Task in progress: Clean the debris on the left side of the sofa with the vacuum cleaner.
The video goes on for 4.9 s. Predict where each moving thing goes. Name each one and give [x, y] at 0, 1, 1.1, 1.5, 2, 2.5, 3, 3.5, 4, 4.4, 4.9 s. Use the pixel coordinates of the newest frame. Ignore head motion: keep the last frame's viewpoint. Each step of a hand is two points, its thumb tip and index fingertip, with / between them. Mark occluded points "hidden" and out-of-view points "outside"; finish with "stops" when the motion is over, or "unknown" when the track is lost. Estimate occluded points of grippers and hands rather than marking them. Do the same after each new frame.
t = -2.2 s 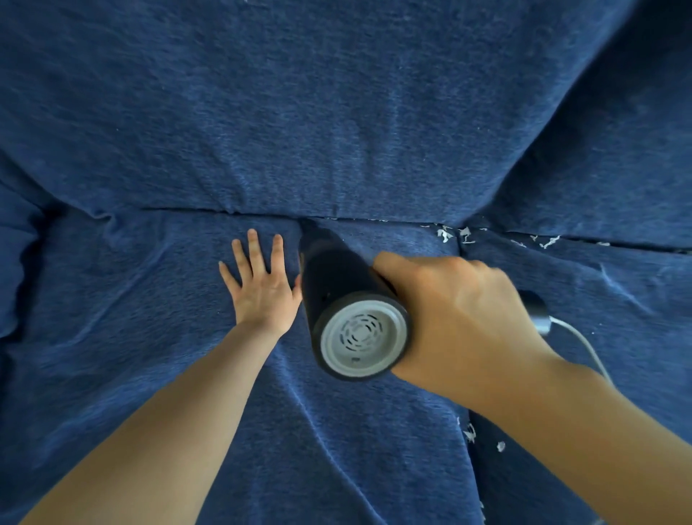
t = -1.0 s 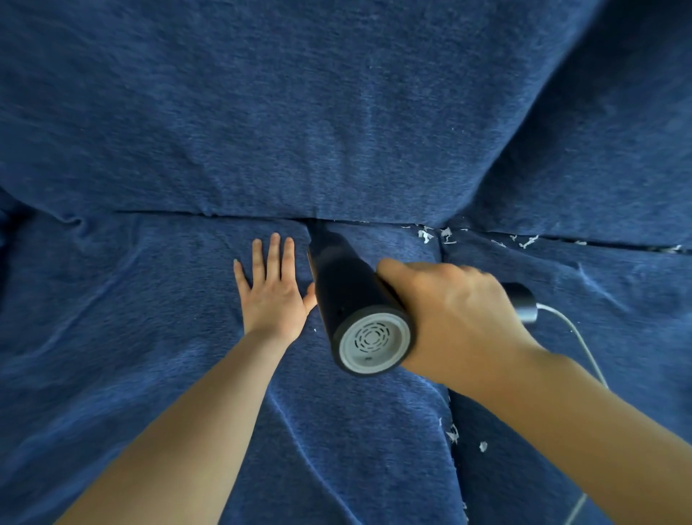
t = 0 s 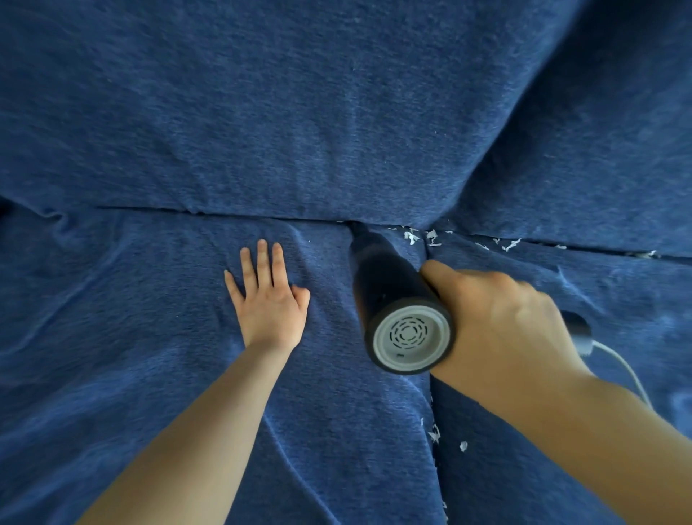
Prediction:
black handheld vacuum cleaner: [394, 288] [385, 322] [388, 329] [389, 350] [374, 366] [422, 311] [486, 309] [479, 318] [519, 318] [520, 320] [527, 320]
left hand: [292, 285]/[272, 246] [305, 297]/[294, 258] [303, 297]/[294, 257] [307, 297]/[295, 256] [306, 300]/[295, 255] [351, 320]/[339, 265] [379, 311]/[343, 263] [380, 309]/[345, 264] [381, 304]/[343, 265] [373, 311]/[344, 269] [378, 312]/[344, 271]
right hand: [399, 317]/[434, 301] [416, 362]/[433, 339] [417, 367]/[439, 343] [411, 386]/[438, 368] [401, 406]/[434, 378] [432, 333]/[460, 314] [499, 326]/[526, 307] [497, 345]/[523, 321] [532, 339]/[564, 330] [536, 335]/[563, 331] [543, 346]/[573, 338]

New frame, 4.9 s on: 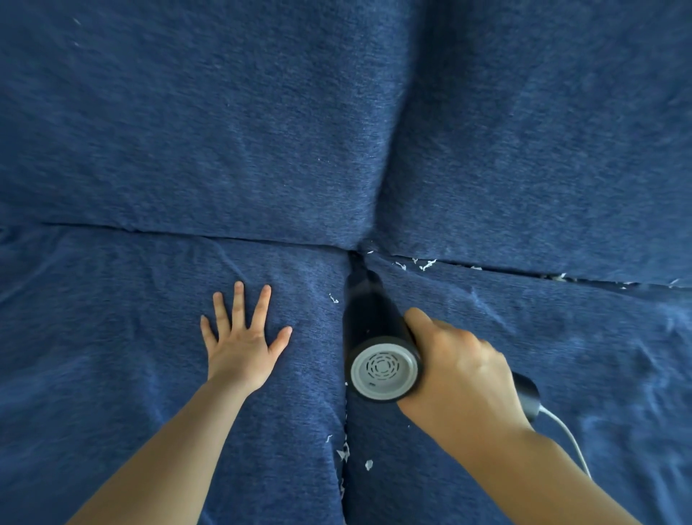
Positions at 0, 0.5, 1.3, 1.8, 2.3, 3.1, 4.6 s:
black handheld vacuum cleaner: [377, 327] [387, 329] [379, 410] [433, 344] [434, 318] [423, 383] [439, 464]
left hand: [288, 325]/[261, 286] [287, 326]/[262, 286] [288, 333]/[261, 295] [302, 357]/[282, 313] [296, 366]/[280, 320] [297, 364]/[282, 318] [299, 381]/[277, 334]
right hand: [393, 352]/[411, 344] [399, 359]/[420, 349] [378, 454]/[417, 451] [402, 366]/[429, 385] [393, 318]/[419, 357] [370, 388]/[406, 405] [377, 475]/[413, 508]

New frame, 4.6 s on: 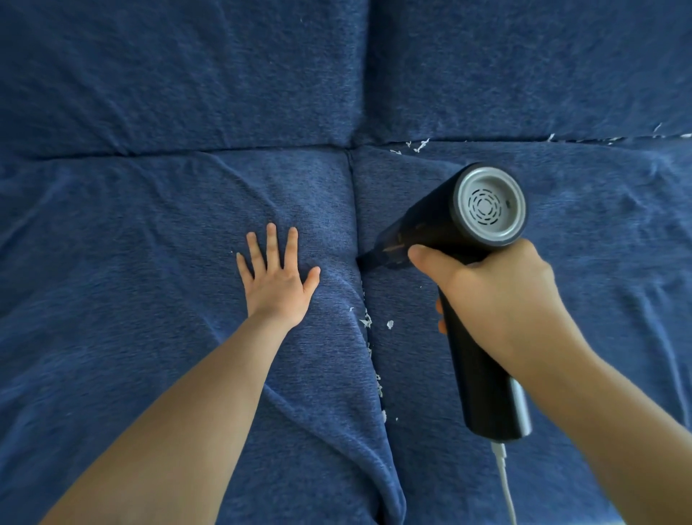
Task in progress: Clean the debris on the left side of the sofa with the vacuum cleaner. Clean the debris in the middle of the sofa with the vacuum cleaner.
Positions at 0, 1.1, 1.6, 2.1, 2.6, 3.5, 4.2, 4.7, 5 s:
black handheld vacuum cleaner: [454, 232] [464, 261] [483, 278] [485, 319] [515, 352] [530, 386] [539, 407] [553, 445] [551, 476]
left hand: [316, 265]/[289, 227] [323, 281]/[290, 239] [328, 298]/[293, 253] [331, 321]/[302, 280] [331, 320]/[302, 280] [339, 334]/[303, 284] [357, 390]/[318, 318] [342, 393]/[317, 323] [340, 388]/[323, 330]
right hand: [402, 249]/[436, 282] [413, 281]/[445, 302] [431, 305]/[462, 324] [440, 348]/[460, 349] [451, 376]/[463, 373] [463, 407]/[485, 441] [472, 427]/[507, 461] [491, 484]/[515, 487] outside/[513, 508]

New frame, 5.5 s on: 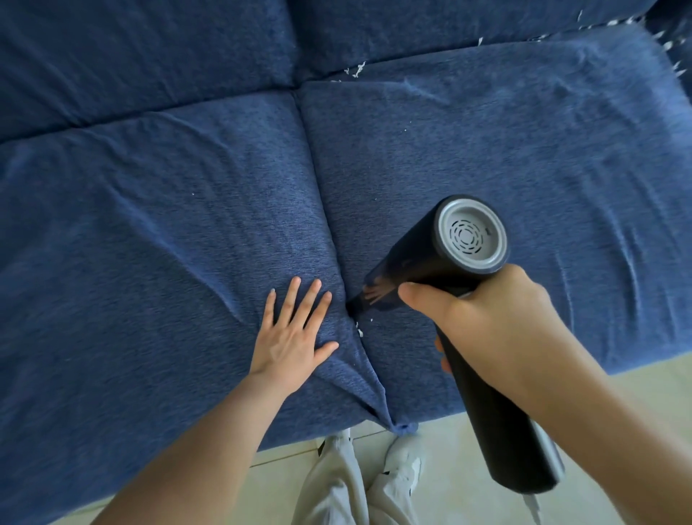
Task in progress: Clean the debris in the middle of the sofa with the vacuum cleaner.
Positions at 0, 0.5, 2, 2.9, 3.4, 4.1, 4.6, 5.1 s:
black handheld vacuum cleaner: [437, 264] [452, 298] [524, 360] [541, 75] outside outside outside outside
left hand: [334, 343]/[320, 296] [334, 339]/[322, 293] [328, 342]/[326, 298] [345, 250]/[331, 219] [374, 172]/[354, 139] [399, 123]/[360, 96] stops
right hand: [389, 291]/[430, 323] [405, 337]/[444, 347] [481, 410]/[502, 413] [508, 88]/[504, 137] unknown

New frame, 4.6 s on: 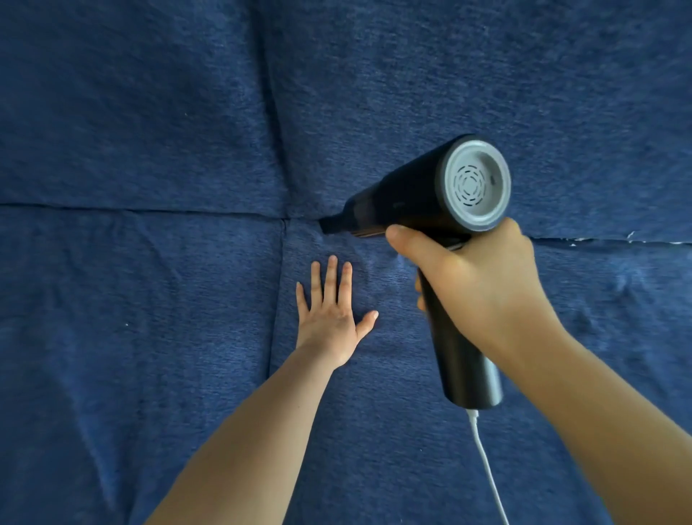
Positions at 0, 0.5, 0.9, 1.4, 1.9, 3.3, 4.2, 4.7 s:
black handheld vacuum cleaner: [430, 212] [494, 212] [486, 218] [502, 247] [518, 309] [501, 304] [470, 314] [498, 330]
left hand: [374, 308]/[342, 263] [374, 308]/[342, 261] [372, 311]/[341, 264] [372, 314]/[341, 265] [389, 305]/[358, 253] [399, 296]/[363, 243] [381, 302]/[374, 250] [368, 310]/[375, 249]
right hand: [393, 225]/[416, 233] [442, 228]/[464, 247] [444, 236]/[465, 249] [473, 284]/[504, 284] [541, 364]/[566, 330] [526, 340]/[549, 316] [506, 358]/[537, 325] [537, 371]/[569, 350]

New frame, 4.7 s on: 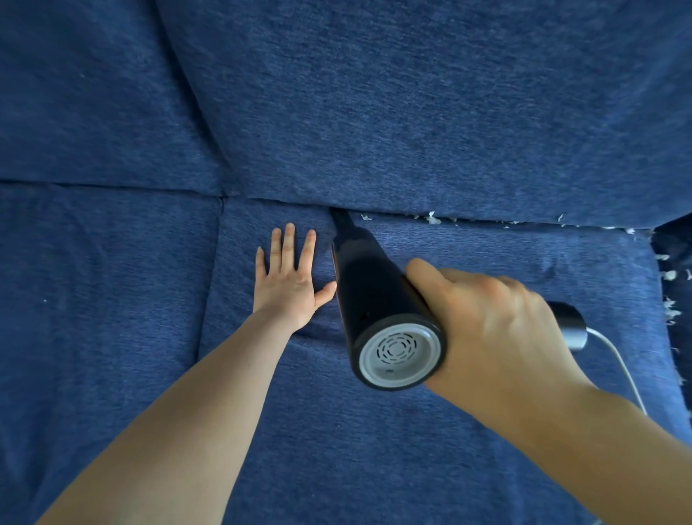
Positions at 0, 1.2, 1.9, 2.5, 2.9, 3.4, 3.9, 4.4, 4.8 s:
black handheld vacuum cleaner: [381, 301] [491, 318] [455, 326] [461, 321] [472, 325] [484, 353] [491, 357] [540, 369] [555, 359]
left hand: [302, 290]/[307, 227] [400, 275]/[376, 221] [382, 305]/[370, 255] [386, 311]/[371, 255] [386, 309]/[373, 251] [384, 304]/[372, 249] [402, 285]/[379, 246] [417, 274]/[403, 233] [421, 292]/[420, 238]
right hand: [421, 343]/[437, 319] [516, 377]/[558, 359] [480, 359]/[506, 339] [492, 351]/[514, 334] [503, 364]/[523, 342] [514, 377]/[537, 366] [534, 383]/[545, 368] [581, 406]/[610, 399] [576, 387]/[620, 383]

